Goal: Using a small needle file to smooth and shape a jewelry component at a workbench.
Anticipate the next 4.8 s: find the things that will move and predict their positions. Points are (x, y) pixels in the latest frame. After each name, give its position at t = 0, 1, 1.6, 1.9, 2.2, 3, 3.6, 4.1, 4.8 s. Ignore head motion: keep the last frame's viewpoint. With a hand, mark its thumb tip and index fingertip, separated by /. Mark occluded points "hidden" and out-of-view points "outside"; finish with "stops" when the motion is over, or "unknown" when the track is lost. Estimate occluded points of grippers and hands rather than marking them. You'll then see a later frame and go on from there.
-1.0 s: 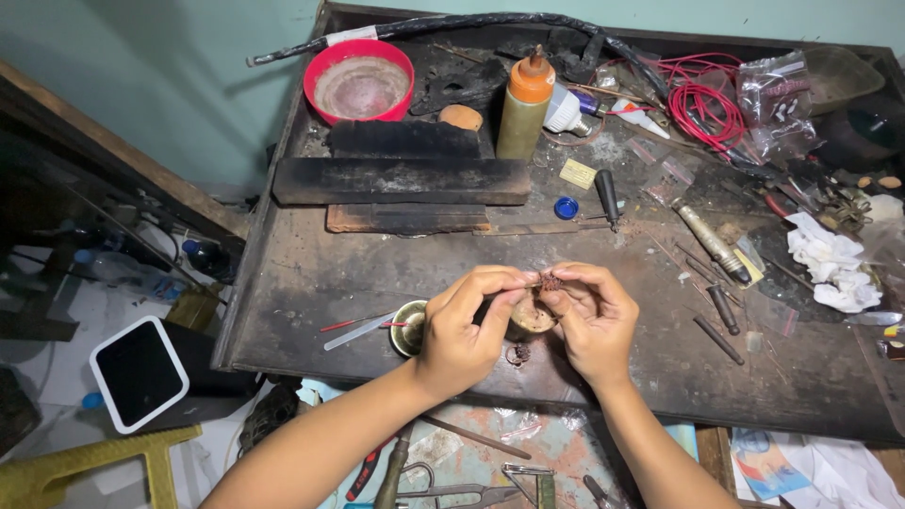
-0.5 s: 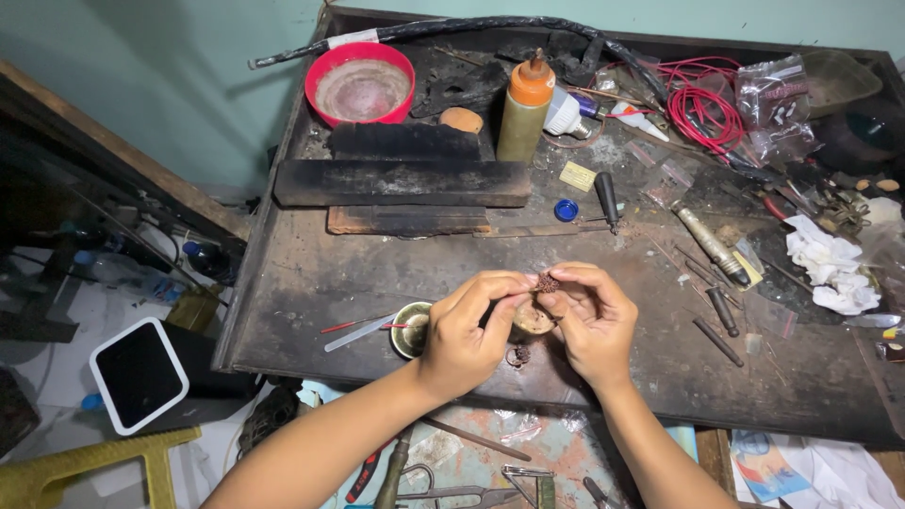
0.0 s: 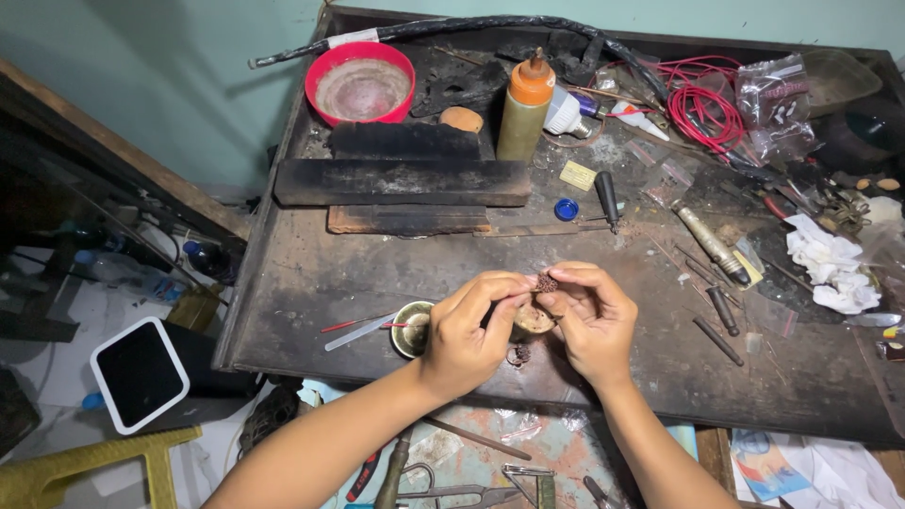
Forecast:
left hand: (521, 288)/(527, 292) (520, 287)/(529, 292) (523, 288)/(530, 292) (519, 284)/(526, 287) (507, 278)/(512, 279) (516, 285)/(520, 286) stops

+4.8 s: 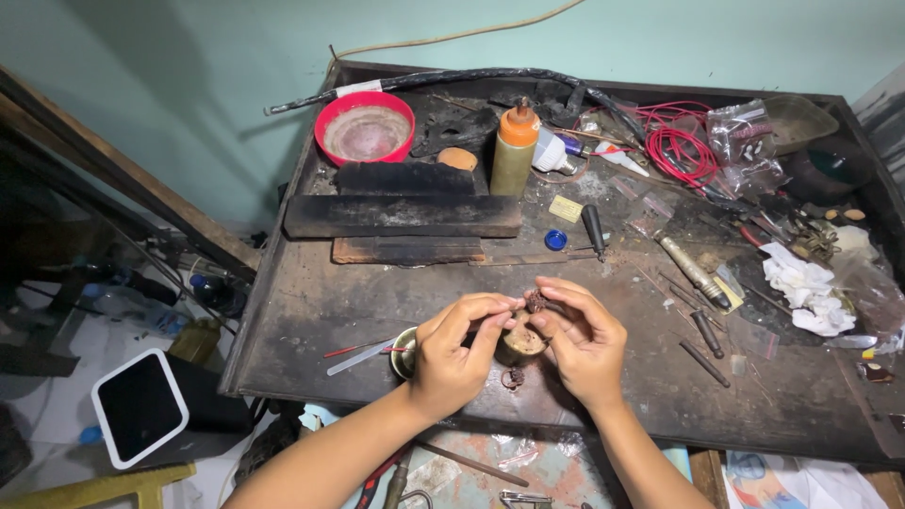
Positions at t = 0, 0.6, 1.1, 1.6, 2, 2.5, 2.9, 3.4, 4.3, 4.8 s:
left hand: (502, 307)/(507, 308) (514, 313)/(517, 313) (518, 315)/(523, 319) (519, 317)/(521, 320) (520, 320)/(520, 322) (520, 317)/(517, 323) (519, 317)/(516, 322) (522, 318)/(517, 322) (520, 317)/(517, 321) (511, 319)/(509, 318)
right hand: (536, 313)/(547, 290) (534, 314)/(547, 296) (532, 316)/(546, 301) (530, 315)/(542, 304) stops

